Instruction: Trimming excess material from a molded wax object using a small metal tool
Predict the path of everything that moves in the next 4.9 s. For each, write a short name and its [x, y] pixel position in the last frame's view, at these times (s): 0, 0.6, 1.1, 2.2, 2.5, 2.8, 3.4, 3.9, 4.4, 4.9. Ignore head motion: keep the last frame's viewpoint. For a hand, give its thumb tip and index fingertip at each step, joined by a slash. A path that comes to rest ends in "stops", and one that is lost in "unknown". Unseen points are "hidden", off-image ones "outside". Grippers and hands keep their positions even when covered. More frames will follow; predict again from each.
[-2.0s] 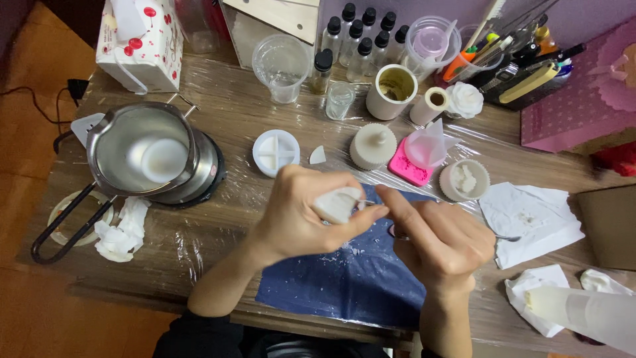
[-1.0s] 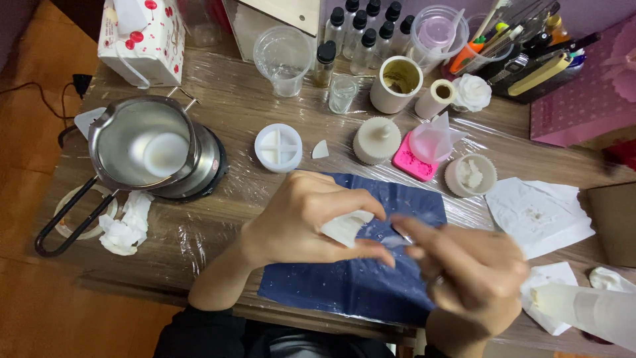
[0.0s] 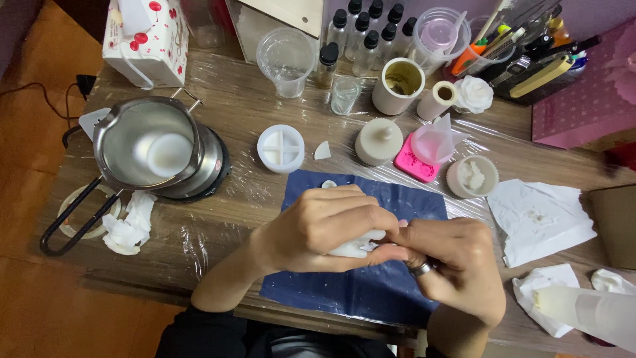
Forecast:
white molded wax piece: [355, 246] [348, 236] [348, 224] [339, 224] [348, 228] [348, 241] [344, 243] [336, 207] [330, 206] [354, 220]
thin metal carving tool: [383, 242] [375, 231] [380, 213] [433, 239] [388, 233] [384, 243] [377, 236] [364, 201] [417, 221] [397, 231]
left hand: [403, 253]/[396, 230] [401, 247]/[390, 221] [406, 221]/[376, 213] [396, 243]/[384, 219] [397, 271]/[374, 225] [394, 267]/[381, 230] [399, 255]/[413, 223] [395, 205]/[393, 195] [394, 225]/[390, 209] [392, 256]/[381, 216]
right hand: [407, 246]/[389, 246] [411, 234]/[381, 226] [417, 216]/[387, 205] [444, 240]/[432, 212] [399, 241]/[388, 231] [392, 250]/[380, 241] [426, 251]/[389, 240] [406, 204]/[385, 205] [435, 217]/[424, 202] [413, 235]/[400, 231]

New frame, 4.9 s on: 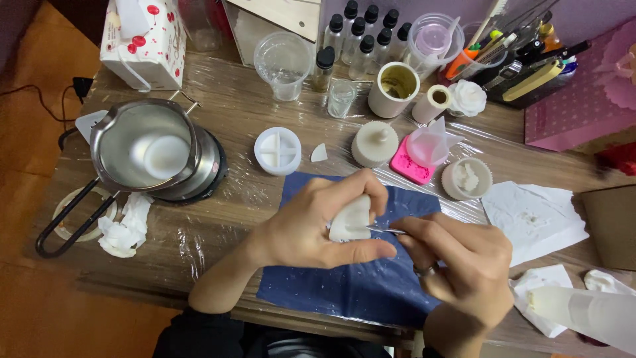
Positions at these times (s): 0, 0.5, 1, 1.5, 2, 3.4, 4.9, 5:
white molded wax piece: [351, 220] [357, 179] [351, 206] [351, 177] [380, 222] [353, 228] [335, 221] [333, 226]
thin metal carving tool: [394, 231] [443, 212] [390, 208] [379, 202] [400, 236] [374, 229] [398, 235] [402, 236]
left hand: [388, 255]/[377, 216] [371, 192]/[382, 149] [386, 209]/[402, 181] [367, 215]/[364, 154] [399, 259]/[408, 206] [393, 241]/[377, 217] [388, 246]/[384, 230] [385, 235]/[375, 234]
right hand: [409, 235]/[396, 232] [460, 213]/[439, 201] [407, 223]/[392, 206] [404, 212]/[384, 196] [407, 244]/[394, 236] [407, 233]/[383, 223] [414, 246]/[405, 220] [427, 232]/[405, 222]

